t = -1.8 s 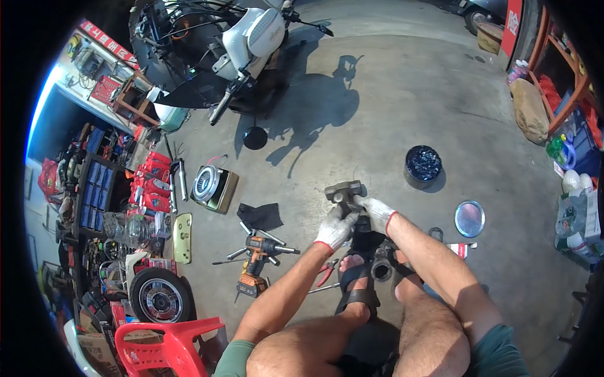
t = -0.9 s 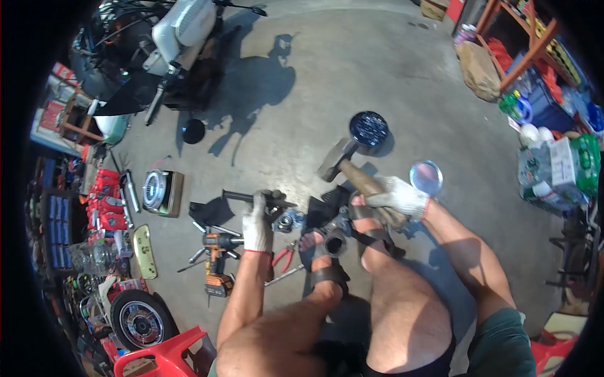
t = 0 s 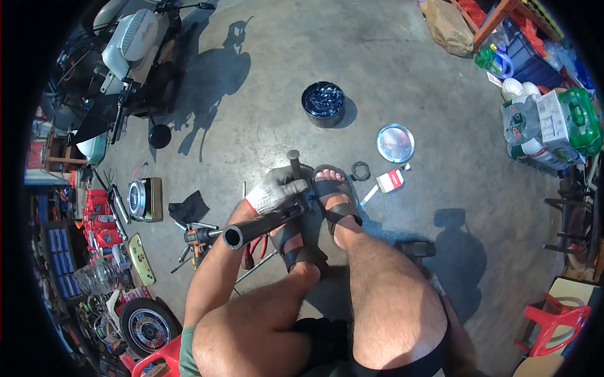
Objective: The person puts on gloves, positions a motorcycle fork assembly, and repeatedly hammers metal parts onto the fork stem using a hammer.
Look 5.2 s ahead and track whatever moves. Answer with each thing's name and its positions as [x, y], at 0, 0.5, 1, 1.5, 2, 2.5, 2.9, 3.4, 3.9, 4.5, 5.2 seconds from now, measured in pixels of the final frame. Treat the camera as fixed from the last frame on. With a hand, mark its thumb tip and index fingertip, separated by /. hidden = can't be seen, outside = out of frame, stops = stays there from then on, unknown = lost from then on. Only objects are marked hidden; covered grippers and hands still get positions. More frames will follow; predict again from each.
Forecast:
sledge hammer with wooden handle: [418, 256] [418, 258] [420, 259] [410, 188] [319, 166] [315, 165] [320, 168] [333, 173] [334, 164] [334, 173] [328, 174]
steel chisel punch: [297, 172] [303, 179] [307, 186] [308, 186] hidden hidden hidden hidden [306, 191] hidden hidden
left hand: [308, 183]/[311, 176] [308, 191]/[306, 182] [311, 196]/[311, 188] [313, 197]/[309, 188] [312, 196]/[308, 190] [309, 198]/[306, 189] [312, 197]/[311, 191] [310, 200]/[309, 190] [308, 204]/[311, 199] [310, 202]/[313, 194] [310, 201]/[313, 195]
right hand: [413, 277]/[413, 267] [408, 271]/[408, 263] [409, 266]/[408, 259] [401, 208]/[407, 200] [333, 183]/[335, 169] [331, 184]/[333, 172] [335, 183]/[336, 173] [338, 198]/[351, 184] [340, 189]/[342, 173] [333, 194]/[335, 174] [334, 195]/[338, 172]

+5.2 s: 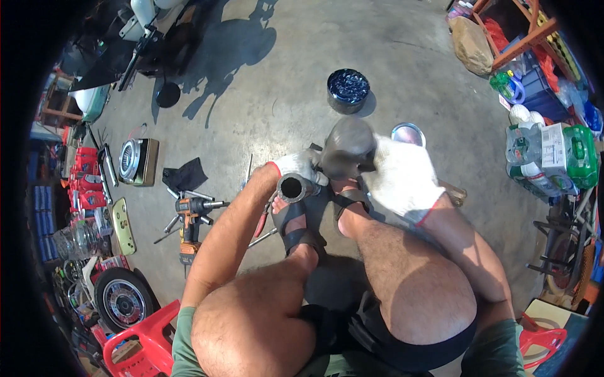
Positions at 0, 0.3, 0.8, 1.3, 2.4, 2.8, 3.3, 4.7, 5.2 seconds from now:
sledge hammer with wooden handle: [357, 154] [358, 156] [353, 154] [371, 143] [296, 141] [295, 114] [304, 135] [398, 160] [413, 180]
steel chisel punch: hidden hidden hidden [295, 164] [303, 170] [307, 172] [308, 169] [315, 207] [361, 203]
left hand: [322, 182]/[325, 176] [326, 183]/[326, 179] [324, 181]/[325, 178] [303, 174]/[296, 162] [307, 180]/[303, 169] [307, 181]/[304, 169] [305, 181]/[301, 169] [308, 219]/[308, 202] [358, 208]/[355, 197]
right hand: [361, 175]/[366, 154] [369, 175]/[375, 164] [365, 176]/[368, 163] [373, 169]/[373, 153] [312, 155]/[306, 133] [307, 146]/[293, 121] [313, 161]/[309, 136] [401, 183]/[405, 178] [411, 198]/[414, 187]

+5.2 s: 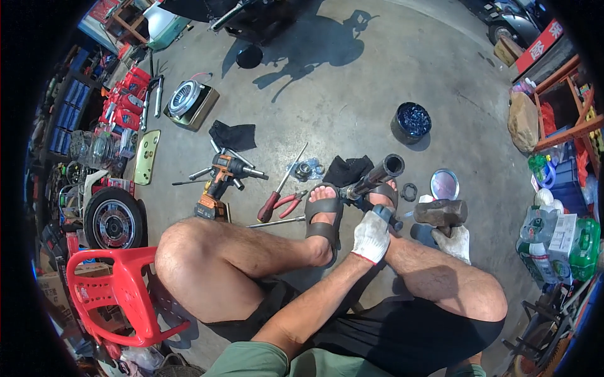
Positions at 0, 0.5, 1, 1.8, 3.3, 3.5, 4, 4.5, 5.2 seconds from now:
sledge hammer with wooden handle: [442, 217] [440, 219] [437, 223] [419, 214] [430, 227] [421, 238] [432, 241] [439, 225] [407, 168]
steel chisel punch: [391, 221] [386, 212] [383, 201] hidden [311, 169] [346, 152] [368, 170] [365, 180] hidden
left hand: [386, 224]/[388, 214] [380, 215]/[380, 205] [379, 207]/[381, 197] [381, 207]/[385, 196] [328, 171]/[330, 163] [353, 155]/[355, 153] [370, 182]/[372, 181] [365, 190]/[368, 190] [374, 193]/[376, 191]
right hand: [435, 232]/[440, 224] [432, 233]/[437, 223] [424, 229]/[431, 213] [424, 220]/[423, 202] [421, 237]/[424, 240] [410, 247]/[416, 250] [421, 250]/[425, 255] [429, 237]/[434, 230] [416, 187]/[418, 179]

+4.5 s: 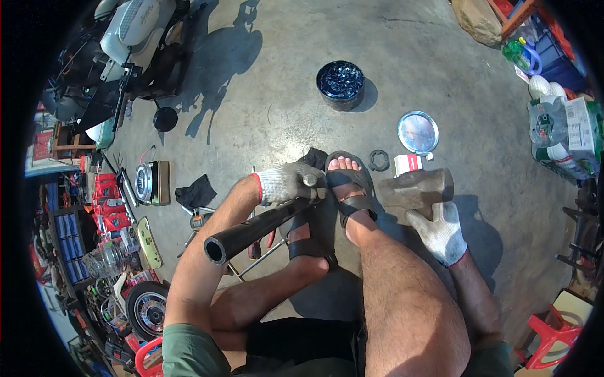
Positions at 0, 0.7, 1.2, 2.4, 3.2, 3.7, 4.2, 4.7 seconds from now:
sledge hammer with wooden handle: [418, 195] [330, 164] [334, 160] [381, 159] [483, 299] [356, 302] [356, 274] [269, 237]
steel chisel punch: [312, 185] hidden hidden [313, 171] [278, 202] [295, 203] [299, 204] [307, 196]
left hand: [317, 196]/[322, 192] [321, 201]/[327, 193] [320, 197]/[330, 188] [316, 187]/[321, 182] [286, 203]/[284, 196] [295, 206]/[296, 197] [299, 209]/[298, 196] [307, 202]/[304, 190]
right hand: [411, 215]/[415, 203] [352, 181]/[352, 169] [353, 177]/[356, 168] [381, 184]/[390, 184] [430, 333]/[450, 258] [341, 314]/[344, 301] [341, 290]/[348, 276] [284, 271]/[280, 241]

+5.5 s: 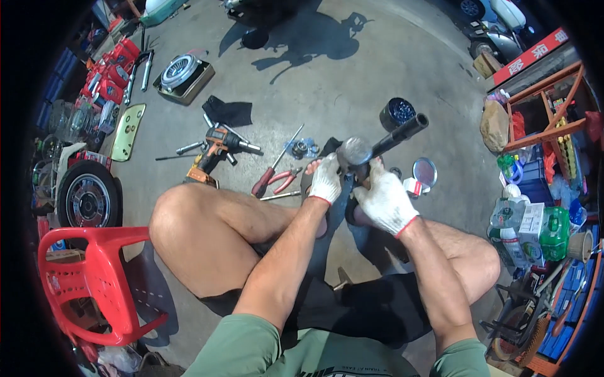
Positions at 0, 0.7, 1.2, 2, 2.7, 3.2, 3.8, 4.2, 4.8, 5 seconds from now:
sledge hammer with wooden handle: [358, 162] [355, 161] [353, 165] [399, 213] [396, 215] [404, 195] [409, 127] [390, 126] [395, 121] [399, 109]
steel chisel punch: hidden hidden hidden [322, 153] [353, 142] stops
left hand: [337, 169]/[340, 158] [337, 169]/[337, 160] [337, 170]/[341, 159] [336, 157]/[335, 151] [357, 150]/[352, 138] stops
right hand: [357, 189]/[366, 178] [359, 187]/[368, 167] [356, 190]/[365, 177] [389, 215]/[391, 207] [387, 212]/[388, 208] [395, 196]/[396, 192] [408, 149]/[406, 140] [392, 141]/[390, 135] [397, 140]/[395, 131] [403, 134]/[401, 122]

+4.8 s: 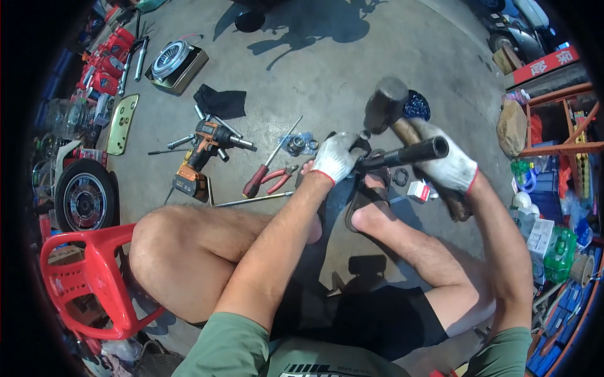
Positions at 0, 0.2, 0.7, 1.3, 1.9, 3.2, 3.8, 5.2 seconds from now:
sledge hammer with wooden handle: [404, 130] [409, 117] [405, 121] [425, 214] [412, 228] [419, 236] [396, 230] [411, 249]
steel chisel punch: [362, 140] [357, 140] [357, 140] [347, 163] [386, 216] [368, 192] [370, 190] [365, 190]
left hand: [359, 151]/[354, 142] [358, 148]/[354, 139] [359, 149]/[353, 140] [352, 169]/[350, 162] [380, 226]/[387, 211] [358, 180]/[364, 184] [363, 179]/[372, 178] [353, 175]/[360, 179]
right hand: [404, 154]/[403, 141] [411, 149]/[410, 132] [404, 147]/[406, 135] [408, 219]/[412, 209] [394, 227]/[406, 219] [395, 240]/[394, 235] [378, 235]/[385, 224] [375, 254]/[380, 237]

